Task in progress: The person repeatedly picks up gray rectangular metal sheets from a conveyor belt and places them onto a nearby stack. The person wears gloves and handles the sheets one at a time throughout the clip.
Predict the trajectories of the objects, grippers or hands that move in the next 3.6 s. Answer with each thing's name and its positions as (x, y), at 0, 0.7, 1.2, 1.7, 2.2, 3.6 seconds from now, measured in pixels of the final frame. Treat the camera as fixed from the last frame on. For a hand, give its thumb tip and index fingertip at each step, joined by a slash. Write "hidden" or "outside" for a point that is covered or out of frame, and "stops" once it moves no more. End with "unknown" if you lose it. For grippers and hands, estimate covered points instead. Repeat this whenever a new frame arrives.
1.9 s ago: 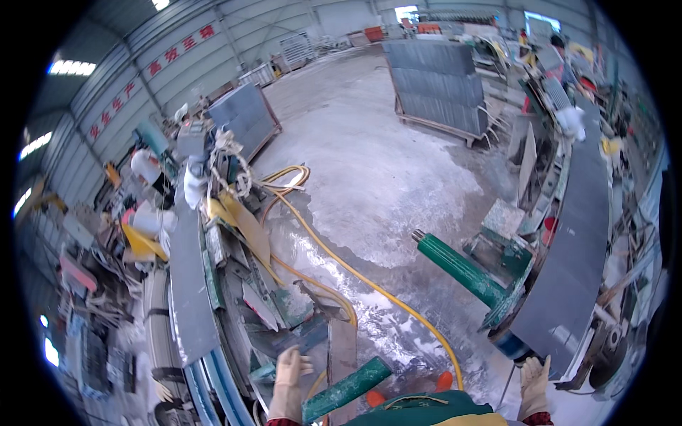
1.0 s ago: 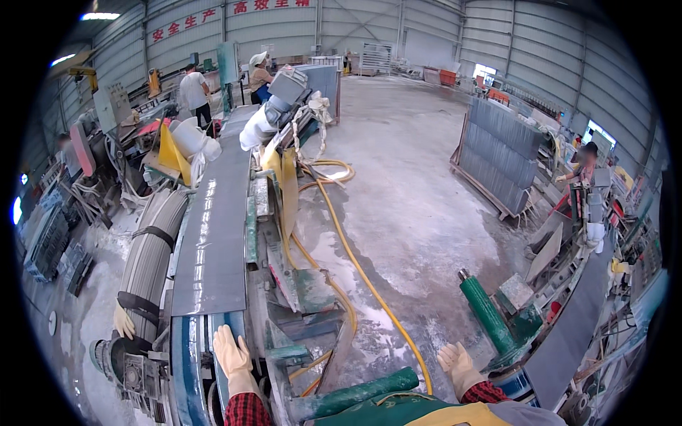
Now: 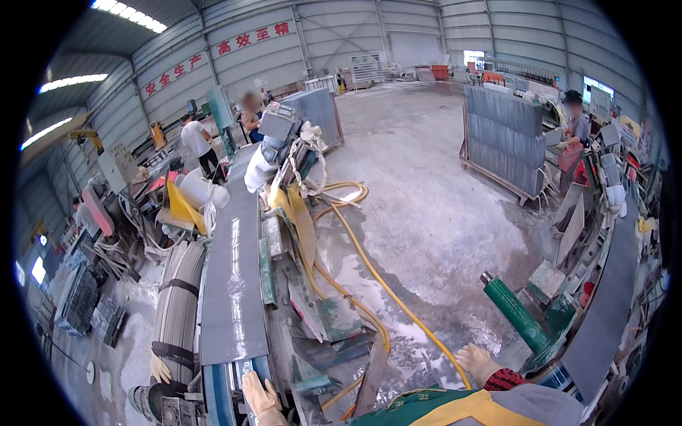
left hand: (266, 382)/(253, 373) (267, 388)/(253, 379) (268, 390)/(254, 381) (268, 394)/(257, 385) (269, 396)/(255, 386) (257, 376)/(242, 370)
right hand: (472, 344)/(464, 348) (468, 347)/(461, 352) (468, 347)/(462, 352) (468, 350)/(461, 354) (468, 351)/(461, 354) (484, 352)/(476, 356)

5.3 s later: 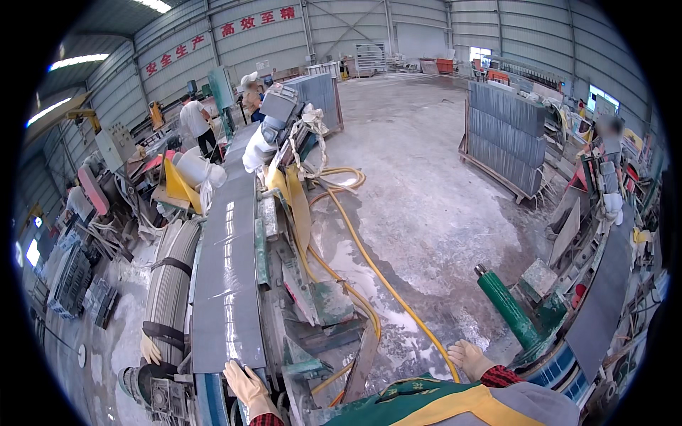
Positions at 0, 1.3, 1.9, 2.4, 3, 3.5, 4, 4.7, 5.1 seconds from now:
gray rectangular sheet: (227, 333) (227, 333) (227, 333) (227, 333) (227, 333) (227, 333) (227, 333) (227, 333) (236, 363)
left hand: (246, 369)/(231, 363) (246, 377)/(233, 370) (246, 380)/(233, 375) (247, 384)/(233, 378) (247, 387)/(234, 381) (248, 390)/(234, 384) (248, 394)/(234, 388) (229, 408)/(223, 397) (227, 409)/(223, 397)
right hand: (463, 340)/(457, 345) (462, 342)/(455, 346) (461, 344)/(454, 348) (461, 344)/(453, 348) (460, 345)/(452, 349) (458, 345)/(451, 349) (458, 345)/(452, 349) (465, 350)/(458, 353) (468, 365)/(461, 367)

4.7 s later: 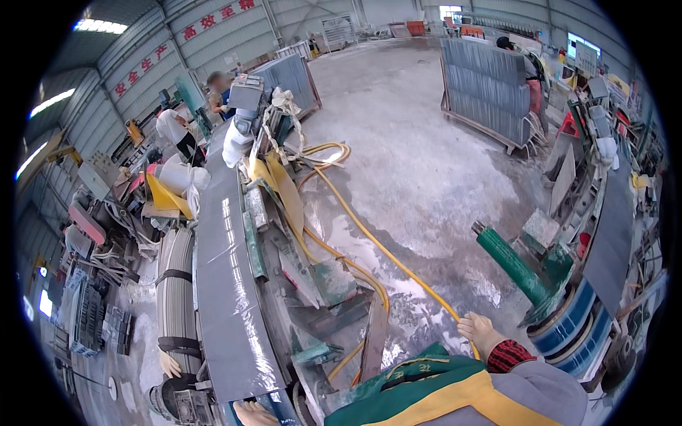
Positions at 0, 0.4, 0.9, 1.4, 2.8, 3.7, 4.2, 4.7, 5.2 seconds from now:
gray rectangular sheet: (241, 358) (242, 360) (193, 332) (240, 379) (626, 322) (628, 295) (621, 298) (606, 298) (597, 307)
left hand: (252, 404)/(245, 395) (252, 406)/(246, 393) (227, 392)/(214, 375) (206, 391)/(203, 366) (559, 316)/(553, 313) (571, 293)/(567, 292) (552, 282)/(547, 284) (442, 300)/(439, 303) (282, 349)/(276, 342)
right hand: (474, 313)/(467, 317) (479, 328)/(472, 331) (499, 332)/(493, 335) (475, 318)/(468, 317) (577, 369)/(574, 364) (582, 348)/(580, 344) (579, 350)/(571, 349) (582, 345)/(570, 361) (552, 333)/(539, 340)

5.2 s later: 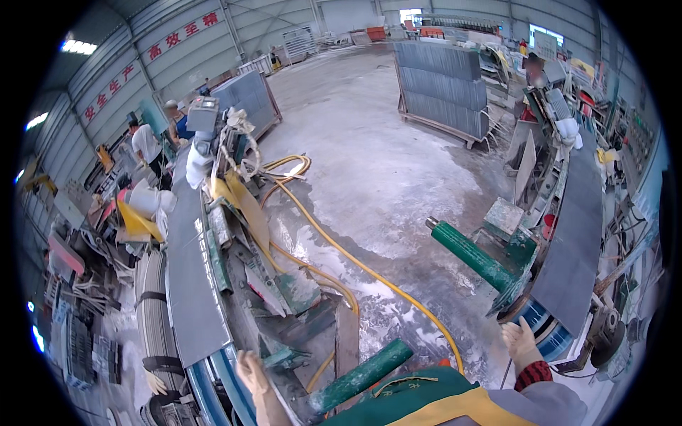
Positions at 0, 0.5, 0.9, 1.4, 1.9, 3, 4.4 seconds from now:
left hand: (250, 356)/(244, 350) (233, 373)/(220, 366) (234, 376)/(221, 369) (233, 379)/(217, 372) (231, 366)/(217, 362) (233, 369)/(219, 365) (236, 378)/(221, 372)
right hand: (523, 317)/(510, 325) (443, 291)/(429, 298) (435, 294)/(426, 300) (443, 291)/(436, 297) (442, 285)/(435, 290) (438, 291)/(432, 298) (432, 294)/(427, 300)

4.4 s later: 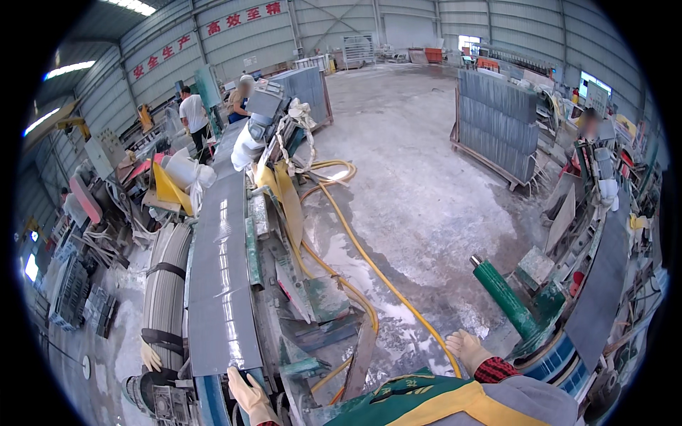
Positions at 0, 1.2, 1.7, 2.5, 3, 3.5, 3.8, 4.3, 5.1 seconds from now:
left hand: (247, 378)/(232, 369) (244, 383)/(230, 375) (237, 367)/(227, 363) (238, 372)/(227, 369) (239, 375)/(227, 372) (241, 378)/(228, 375) (241, 380)/(228, 376) (241, 382)/(228, 378) (242, 387)/(229, 383)

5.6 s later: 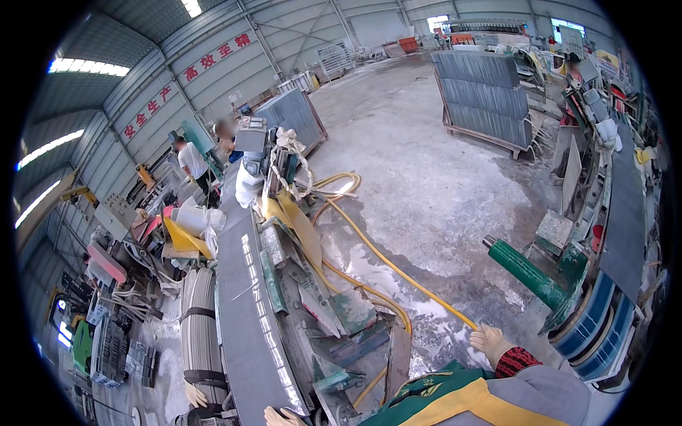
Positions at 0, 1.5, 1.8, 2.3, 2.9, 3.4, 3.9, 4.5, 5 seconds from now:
gray rectangular sheet: (265, 387) (206, 374) (227, 381) (305, 406) (559, 320) (612, 327) (615, 314) (616, 303) (615, 300)
left hand: (282, 410)/(271, 408) (229, 423)/(232, 402) (248, 415)/(252, 408) (255, 423)/(263, 409) (493, 324)/(499, 320) (586, 311)/(584, 305) (588, 297)/(585, 298) (581, 302)/(577, 308) (579, 300)/(577, 307)
right hand: (484, 323)/(478, 330) (518, 327)/(511, 333) (495, 328)/(488, 331) (445, 340)/(431, 335) (565, 351)/(556, 344) (610, 359)/(607, 353) (609, 346)/(607, 341) (607, 338)/(606, 335) (609, 334)/(607, 331)

